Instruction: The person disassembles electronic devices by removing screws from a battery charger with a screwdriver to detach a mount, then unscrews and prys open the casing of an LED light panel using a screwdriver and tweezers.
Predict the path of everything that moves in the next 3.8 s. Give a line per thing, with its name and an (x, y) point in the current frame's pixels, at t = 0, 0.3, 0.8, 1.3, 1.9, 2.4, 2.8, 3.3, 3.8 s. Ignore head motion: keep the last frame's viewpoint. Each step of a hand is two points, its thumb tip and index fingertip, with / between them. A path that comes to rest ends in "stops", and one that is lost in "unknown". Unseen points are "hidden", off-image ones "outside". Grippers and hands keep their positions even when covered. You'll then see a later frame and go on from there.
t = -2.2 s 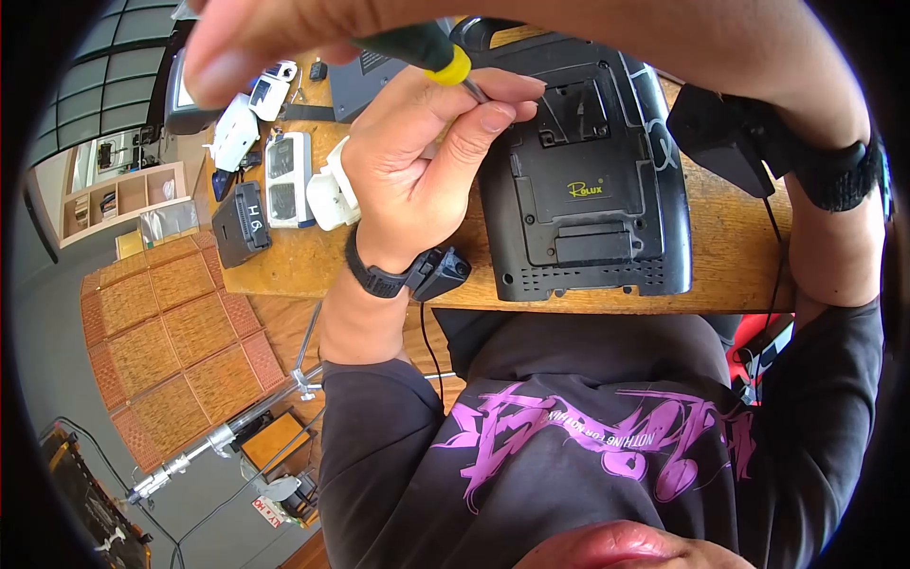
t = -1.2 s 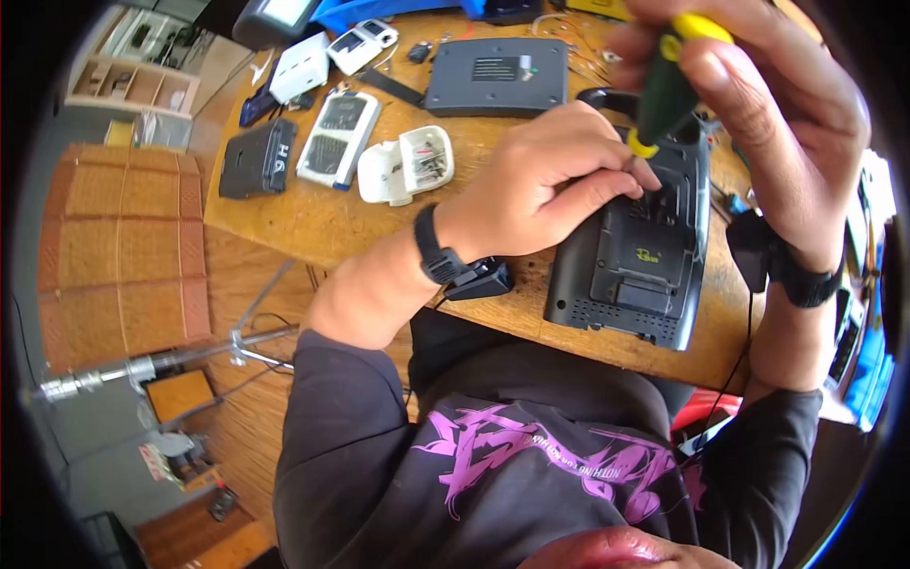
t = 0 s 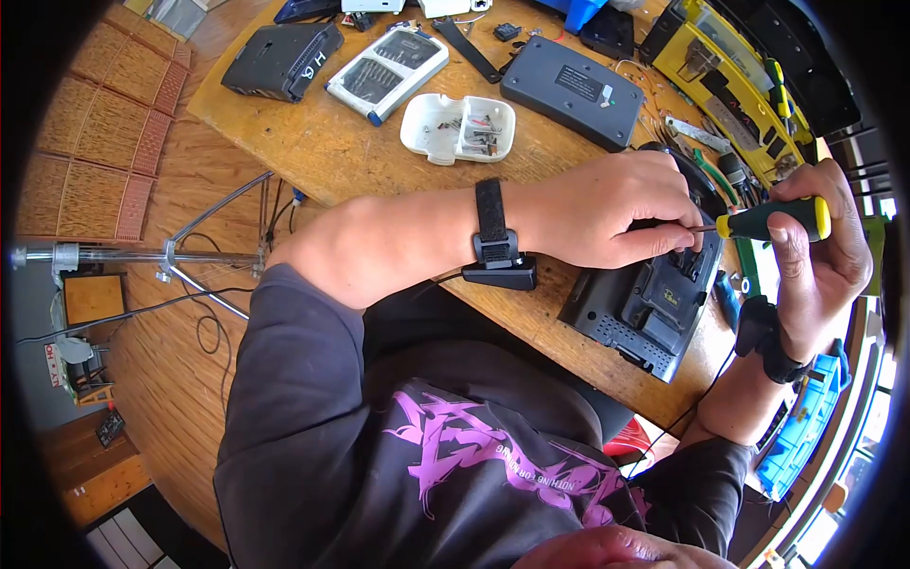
green and yellow screwdriver: (759, 222) (760, 218) (759, 219) (758, 219) (757, 219) (754, 211) (720, 112) (492, 53) (456, 67)
left hand: (685, 243)/(693, 239) (686, 244)/(693, 239) (686, 245)/(691, 239) (685, 247)/(689, 237) (684, 246)/(692, 237) (681, 246)/(688, 235) (678, 240)/(690, 227) (674, 242)/(693, 210) (670, 245)/(692, 210)
right hand: (757, 228)/(783, 179) (759, 219)/(784, 174) (756, 225)/(784, 171) (754, 223)/(780, 174) (754, 225)/(782, 176) (763, 204)/(784, 172) (732, 80)/(733, 40) (505, 56)/(505, 13) (458, 81)/(458, 40)

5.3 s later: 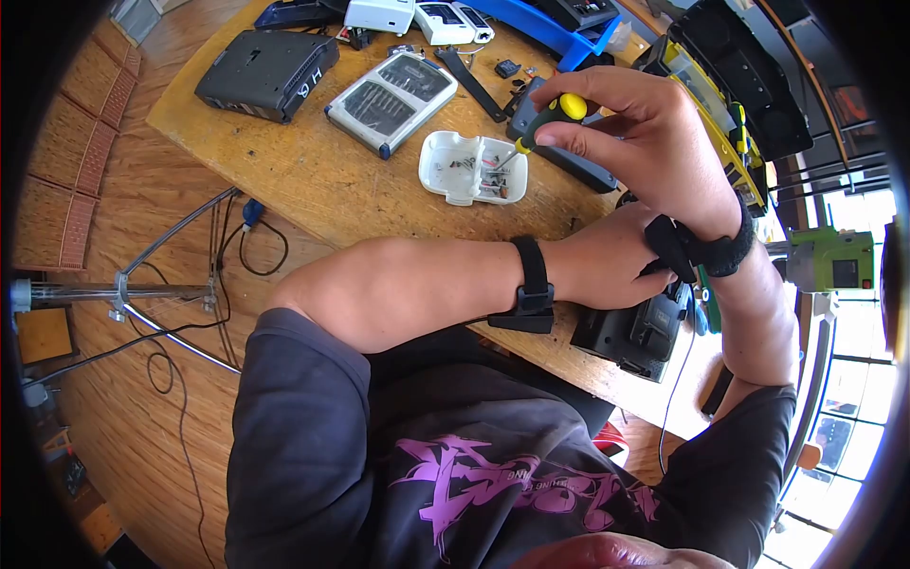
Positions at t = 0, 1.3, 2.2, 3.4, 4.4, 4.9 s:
green and yellow screwdriver: (540, 128) (565, 131) (762, 239) (726, 284) (713, 290) (704, 308)
left hand: (669, 282)/(694, 250) (671, 279)/(693, 253) (671, 255)/(680, 233) unknown
right hand: (551, 140)/(549, 94) (580, 144)/(576, 99) (802, 266)/(794, 233) (763, 294)/(752, 269) (754, 297)/(741, 269) (750, 307)/(731, 274)

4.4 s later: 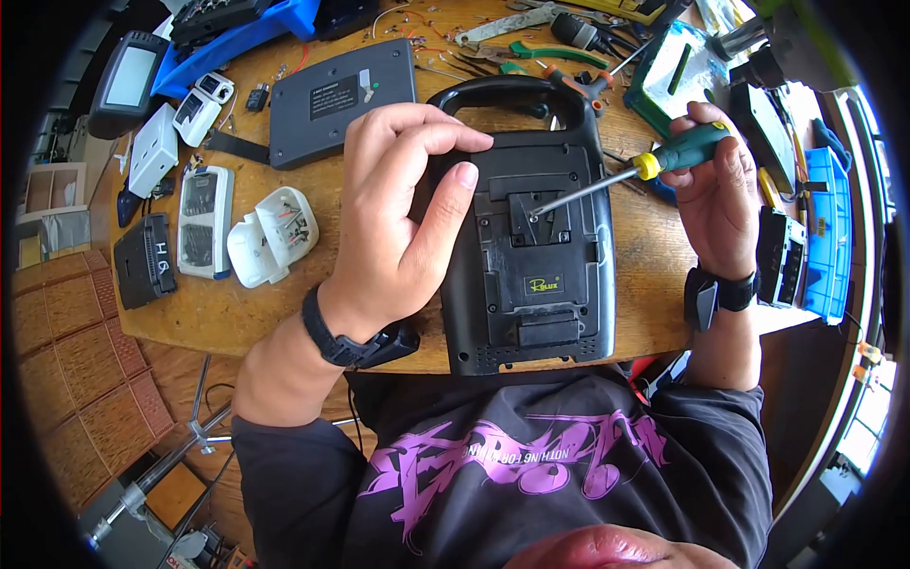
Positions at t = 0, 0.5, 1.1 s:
green and yellow screwdriver: (657, 162) (652, 203) (681, 206)
right hand: (738, 142)/(690, 102) (735, 169)/(676, 119) (743, 150)/(689, 124)

